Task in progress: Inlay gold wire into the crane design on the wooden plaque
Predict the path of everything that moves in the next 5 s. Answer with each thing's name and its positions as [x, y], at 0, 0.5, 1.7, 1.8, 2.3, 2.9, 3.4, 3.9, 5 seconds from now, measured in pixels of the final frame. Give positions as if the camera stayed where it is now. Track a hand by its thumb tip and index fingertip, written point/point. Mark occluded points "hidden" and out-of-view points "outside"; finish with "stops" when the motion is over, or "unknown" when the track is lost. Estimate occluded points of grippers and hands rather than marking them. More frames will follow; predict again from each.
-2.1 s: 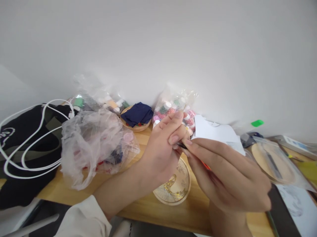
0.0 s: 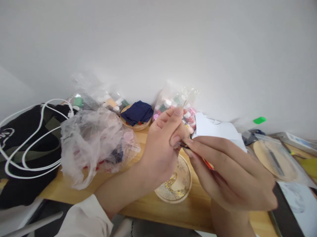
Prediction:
black tweezers: [191, 150] [187, 151] [180, 172] [177, 174] [183, 172] [226, 125] [231, 130] [232, 136] [234, 139]
short piece of gold wire: [184, 105] [184, 104] [189, 101] [190, 101] [191, 101] [197, 108] [215, 120] [218, 114] [208, 115]
left hand: [180, 107]/[180, 120] [180, 108]/[180, 120] [187, 103]/[185, 115] [186, 104]/[187, 114] [192, 101]/[187, 113] [190, 110]/[191, 117] [204, 125]/[216, 123] [199, 113]/[205, 118] [201, 115]/[208, 116]
right hand: [195, 146]/[186, 146] [194, 150]/[185, 152] [187, 167]/[180, 170] [189, 168]/[180, 171] [194, 166]/[184, 174] [214, 128]/[218, 122] [215, 132]/[225, 123] [215, 130]/[222, 121] [219, 131]/[218, 123]

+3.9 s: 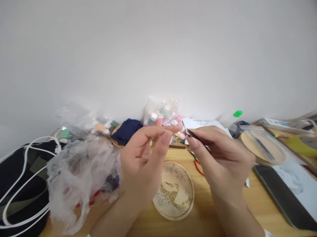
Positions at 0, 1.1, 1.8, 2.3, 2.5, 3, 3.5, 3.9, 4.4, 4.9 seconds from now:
black tweezers: [201, 143] [202, 146] [214, 145] [224, 156] [219, 145] [201, 133] [181, 131] stops
short piece of gold wire: [184, 127] [177, 130] hidden hidden hidden [181, 131] [175, 130] stops
left hand: [167, 131]/[174, 133] [172, 130]/[176, 131] outside unknown
right hand: [189, 140]/[188, 133] [192, 140]/[185, 136] [197, 135]/[194, 132] [202, 146]/[198, 144] [200, 138]/[196, 135] [189, 139]/[191, 127] [177, 137]/[174, 125] [176, 135]/[173, 127] stops

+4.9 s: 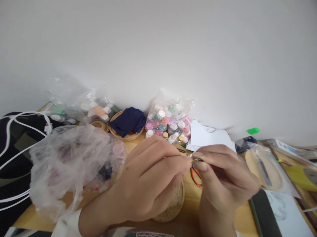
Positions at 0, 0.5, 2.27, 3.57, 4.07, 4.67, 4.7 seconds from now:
black tweezers: [199, 160] [202, 161] [209, 167] [212, 165] [232, 153] outside outside
short piece of gold wire: [192, 158] [194, 160] [202, 165] [201, 164] [188, 212] outside outside
left hand: [179, 165]/[192, 166] [181, 168]/[196, 168] [183, 173]/[195, 168] [186, 170]/[192, 168] [185, 198]/[199, 203] outside outside
right hand: [193, 158]/[194, 155] [197, 157]/[197, 154] [201, 161]/[203, 154] [205, 162]/[210, 152] [231, 158]/[229, 150] outside outside

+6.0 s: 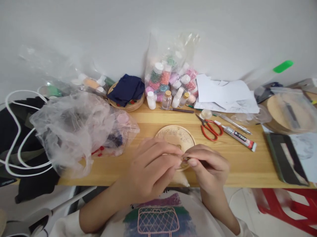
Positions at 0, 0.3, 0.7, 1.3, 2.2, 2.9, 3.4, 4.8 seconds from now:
black tweezers: [191, 159] [204, 138] [198, 144] [196, 158] [199, 155] [199, 154] [171, 153] [192, 134]
left hand: [176, 163]/[181, 168] [152, 145]/[154, 147] [155, 141]/[157, 143] [156, 140]/[158, 142] [156, 143]/[158, 145] [156, 143]/[158, 146] [157, 143]/[157, 144] [157, 145]/[158, 146]
right hand: [185, 159]/[182, 160] [196, 135]/[193, 137] [192, 140]/[189, 134] [192, 155]/[193, 146] [192, 150]/[195, 145] [193, 150]/[194, 144] [168, 150]/[161, 145] [184, 131]/[181, 131]

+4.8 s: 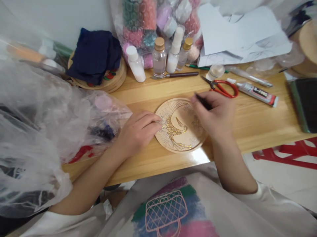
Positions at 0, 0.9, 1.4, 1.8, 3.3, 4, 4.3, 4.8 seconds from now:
black tweezers: [203, 102] [204, 102] [218, 97] [234, 100] [190, 123] [183, 125] stops
right hand: [191, 100]/[187, 102] [190, 104]/[195, 107] [228, 86]/[213, 82] [210, 91]/[205, 87] [175, 126]/[173, 127] [169, 128]/[167, 129] stops

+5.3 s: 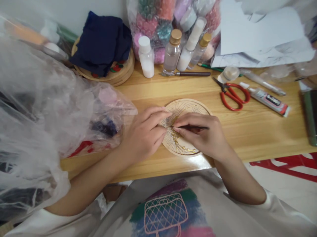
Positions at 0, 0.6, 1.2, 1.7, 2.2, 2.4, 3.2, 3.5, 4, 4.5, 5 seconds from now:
black tweezers: [191, 128] [192, 127] [221, 104] [225, 130] [231, 136] [234, 112] [214, 99] [213, 101] [212, 100] [211, 100] [198, 112]
round wooden plaque with crane design: [186, 127] [186, 127] [186, 127] [180, 129] [178, 137] [179, 137] stops
left hand: [165, 130]/[165, 134] [167, 131]/[165, 136] [164, 128]/[164, 133] [162, 122]/[164, 124] [159, 120]/[161, 122] [161, 122]/[161, 124] [159, 121]/[161, 125] [161, 122]/[162, 125] [161, 123]/[163, 126] stops
right hand: [175, 128]/[174, 131] [175, 128]/[175, 130] [198, 101]/[202, 101] [205, 124]/[207, 123] [207, 131]/[209, 129] [200, 111]/[203, 108] [190, 102]/[193, 100] [189, 102]/[192, 102] [188, 102]/[192, 101] [188, 102]/[191, 101] [179, 116]/[180, 115]

